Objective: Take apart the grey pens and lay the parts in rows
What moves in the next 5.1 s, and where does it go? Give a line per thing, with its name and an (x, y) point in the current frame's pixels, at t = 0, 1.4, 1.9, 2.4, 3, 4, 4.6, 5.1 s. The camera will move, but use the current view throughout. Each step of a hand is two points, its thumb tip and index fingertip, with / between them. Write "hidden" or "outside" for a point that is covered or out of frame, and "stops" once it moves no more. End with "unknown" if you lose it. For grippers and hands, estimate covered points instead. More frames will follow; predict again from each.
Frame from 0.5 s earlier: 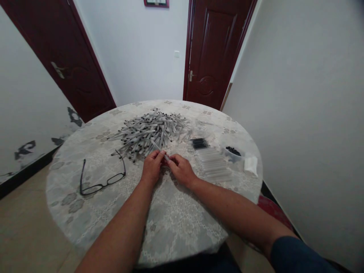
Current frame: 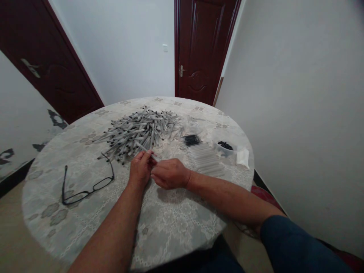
white folded tissue: (243, 157) (243, 157) (246, 157) (227, 186) (223, 184) stops
right hand: (152, 177)/(157, 179) (252, 170)/(245, 159) (251, 165)/(240, 161) (221, 203)/(210, 192) (213, 198)/(199, 188) (165, 160)/(165, 165) (166, 159)/(164, 159) (167, 160)/(162, 159)

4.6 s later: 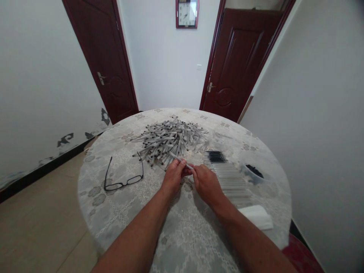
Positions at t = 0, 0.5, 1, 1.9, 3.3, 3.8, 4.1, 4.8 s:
grey pen barrel: (182, 162) (182, 162) (184, 163) (191, 156) (189, 161) stops
small black pen end cap: hidden hidden hidden (198, 146) (204, 160) (204, 162) stops
right hand: (193, 170)/(190, 170) (194, 171)/(189, 169) (194, 171)/(188, 168) (229, 139)/(228, 133) (208, 157)/(206, 167) (205, 159)/(203, 169) (205, 161)/(202, 161) (203, 163)/(202, 165)

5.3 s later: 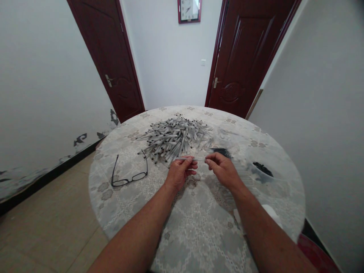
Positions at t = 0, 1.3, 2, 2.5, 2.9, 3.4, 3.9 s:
grey pen barrel: (190, 159) (189, 159) (189, 157) (188, 155) (188, 153) (184, 158) (180, 160)
black ink refill: hidden hidden hidden (200, 159) (207, 156) (202, 193) (200, 200)
left hand: (193, 158)/(193, 159) (193, 158)/(194, 159) (177, 152)/(184, 152) (178, 152)/(184, 152) (176, 151)/(177, 150) (176, 152)/(176, 154) (176, 152)/(177, 154)
right hand: (207, 160)/(205, 161) (239, 148)/(235, 146) (207, 162)/(205, 163) (207, 163)/(205, 160) (218, 158)/(217, 158) (215, 159)/(212, 159) (200, 198)/(198, 200)

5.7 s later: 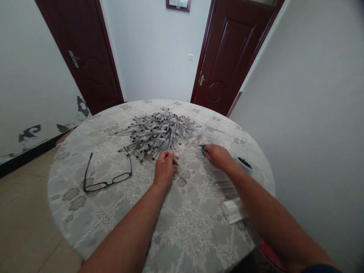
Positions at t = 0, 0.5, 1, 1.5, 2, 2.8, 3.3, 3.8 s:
grey pen barrel: (175, 163) (188, 164) (228, 170) (230, 186) (229, 188) hidden hidden hidden
grey pen barrel: hidden hidden hidden hidden hidden (160, 155) (163, 156) (180, 150)
left hand: (174, 152)/(174, 156) (188, 158)/(186, 159) (195, 166)/(194, 169) (195, 165)/(194, 168) (194, 164)/(193, 167) (151, 149)/(162, 158) (154, 149)/(164, 158) (181, 154)/(183, 157)
right hand: (206, 153)/(206, 153) (191, 169)/(193, 169) (234, 169)/(229, 166) (237, 188)/(234, 186) (238, 191)/(233, 190) (175, 167)/(170, 159) (170, 164)/(169, 161) (189, 154)/(188, 154)

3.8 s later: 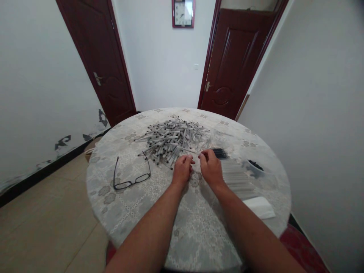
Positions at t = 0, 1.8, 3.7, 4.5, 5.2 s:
grey pen barrel: (192, 152) (187, 156) (187, 156) (188, 156) (211, 166)
left hand: (193, 156)/(194, 159) (199, 158)/(198, 161) (199, 158)/(198, 160) (198, 157)/(197, 160) (209, 168)/(212, 176)
right hand: (201, 156)/(199, 156) (208, 162)/(203, 165) (208, 161)/(205, 161) (231, 156)/(226, 153) (221, 154)/(217, 154)

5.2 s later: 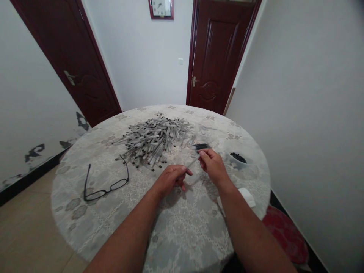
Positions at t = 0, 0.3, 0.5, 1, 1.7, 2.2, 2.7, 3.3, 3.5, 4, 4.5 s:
grey pen barrel: (191, 165) (181, 158) (175, 158) (174, 159) (174, 159) (171, 161) (179, 156) (185, 157) (184, 164) (186, 161) (185, 158)
black ink refill: hidden hidden hidden hidden hidden hidden hidden hidden (190, 159) (213, 145) (229, 160)
clear pen tip: hidden hidden hidden hidden (183, 166) (182, 168) (210, 128) hidden hidden hidden hidden
left hand: (187, 167)/(192, 175) (174, 158)/(179, 155) (177, 159)/(180, 158) (179, 159)/(181, 163) (179, 160)/(180, 163) (173, 156)/(174, 159) (179, 160)/(183, 158) (184, 165)/(187, 167) (187, 167)/(189, 169) (186, 167)/(189, 167) (186, 166)/(187, 166)
right hand: (201, 152)/(198, 152) (197, 155)/(197, 157) (183, 167)/(183, 168) (182, 168)/(184, 172) (182, 169)/(183, 173) (186, 171)/(181, 172) (210, 131)/(209, 126) (194, 156)/(190, 152) (196, 154)/(192, 151) (221, 140)/(219, 141) (246, 155)/(245, 155)

